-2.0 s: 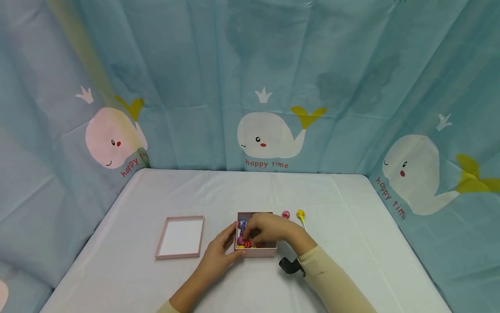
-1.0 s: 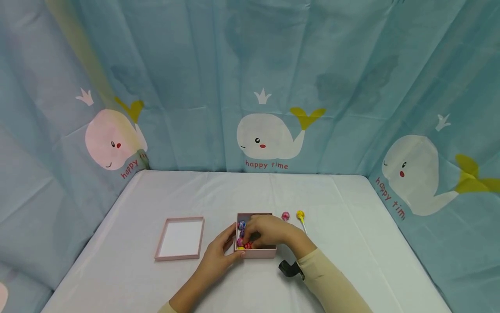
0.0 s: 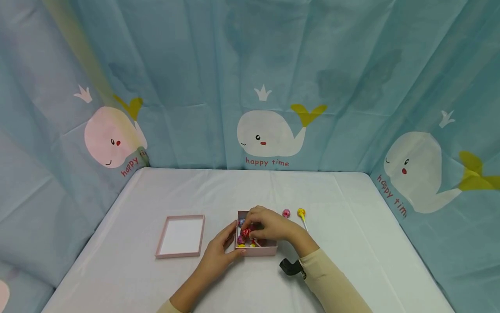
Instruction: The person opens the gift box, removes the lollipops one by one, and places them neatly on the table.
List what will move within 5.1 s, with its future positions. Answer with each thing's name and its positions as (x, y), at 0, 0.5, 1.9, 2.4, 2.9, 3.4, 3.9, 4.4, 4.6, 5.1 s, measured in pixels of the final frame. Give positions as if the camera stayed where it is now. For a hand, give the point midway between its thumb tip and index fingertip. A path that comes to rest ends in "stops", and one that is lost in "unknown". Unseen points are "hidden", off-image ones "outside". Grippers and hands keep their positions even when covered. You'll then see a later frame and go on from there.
red lollipop: (247, 232) (246, 231) (285, 204) (307, 201) (314, 205) (314, 210) stops
right hand: (240, 235) (239, 232) (279, 205) (303, 202) (309, 205) (310, 211) (309, 212) (311, 209) (311, 207) (304, 200)

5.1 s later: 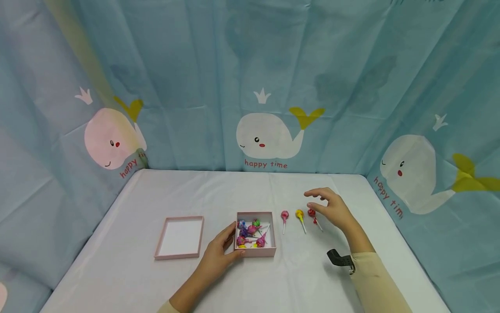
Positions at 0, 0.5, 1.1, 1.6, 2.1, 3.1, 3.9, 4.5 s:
pink lollipop: (241, 241) (241, 241) (241, 241) (241, 241) (241, 241) (241, 241) (242, 234) (250, 218)
right hand: (302, 201) (282, 202) (253, 213) (238, 228) (234, 234) (235, 246) (234, 237) (244, 221)

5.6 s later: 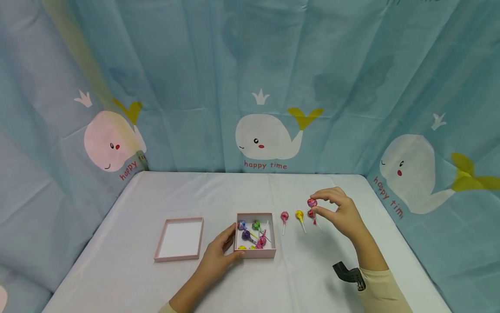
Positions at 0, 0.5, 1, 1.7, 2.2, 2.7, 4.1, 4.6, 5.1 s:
pink lollipop: (312, 203) (330, 200) (328, 205) (324, 210) (325, 210) (325, 211) hidden (325, 210) (325, 210)
right hand: (308, 205) (327, 200) (325, 205) (322, 209) (322, 209) (323, 207) (293, 195) (262, 203) (247, 218)

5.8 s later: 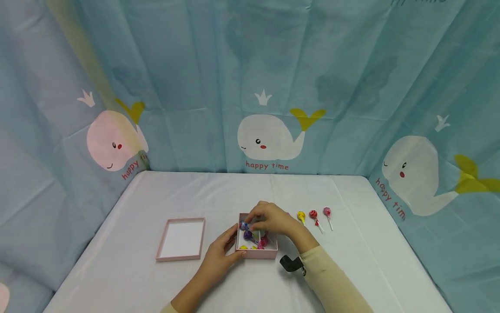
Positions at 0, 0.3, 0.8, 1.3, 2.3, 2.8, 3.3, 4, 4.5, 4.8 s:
purple lollipop: (248, 235) (248, 235) (247, 232) (248, 229) (248, 228) (247, 217) (273, 195) (322, 195) (339, 198) (342, 203)
right hand: (243, 228) (244, 233) (242, 233) (241, 230) (240, 231) (241, 219) (268, 197) (319, 195) (336, 198) (340, 202)

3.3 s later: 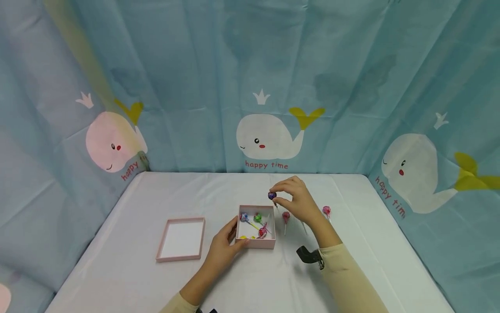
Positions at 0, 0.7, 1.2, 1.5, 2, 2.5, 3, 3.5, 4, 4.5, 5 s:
purple lollipop: (272, 195) (320, 194) (338, 197) (341, 202) (340, 207) stops
right hand: (267, 197) (318, 194) (335, 196) (339, 201) (338, 207) (338, 207) (338, 206) (333, 197) (301, 190) (265, 203) (242, 220)

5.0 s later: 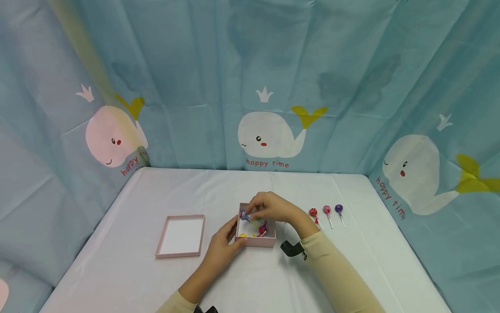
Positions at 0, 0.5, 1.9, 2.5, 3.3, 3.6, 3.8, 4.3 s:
yellow lollipop: (243, 236) (243, 236) (242, 231) (246, 213) (265, 201) (278, 208) (285, 215) (290, 228)
right hand: (243, 218) (237, 234) (237, 234) (239, 213) (261, 203) (273, 210) (280, 218) (285, 231)

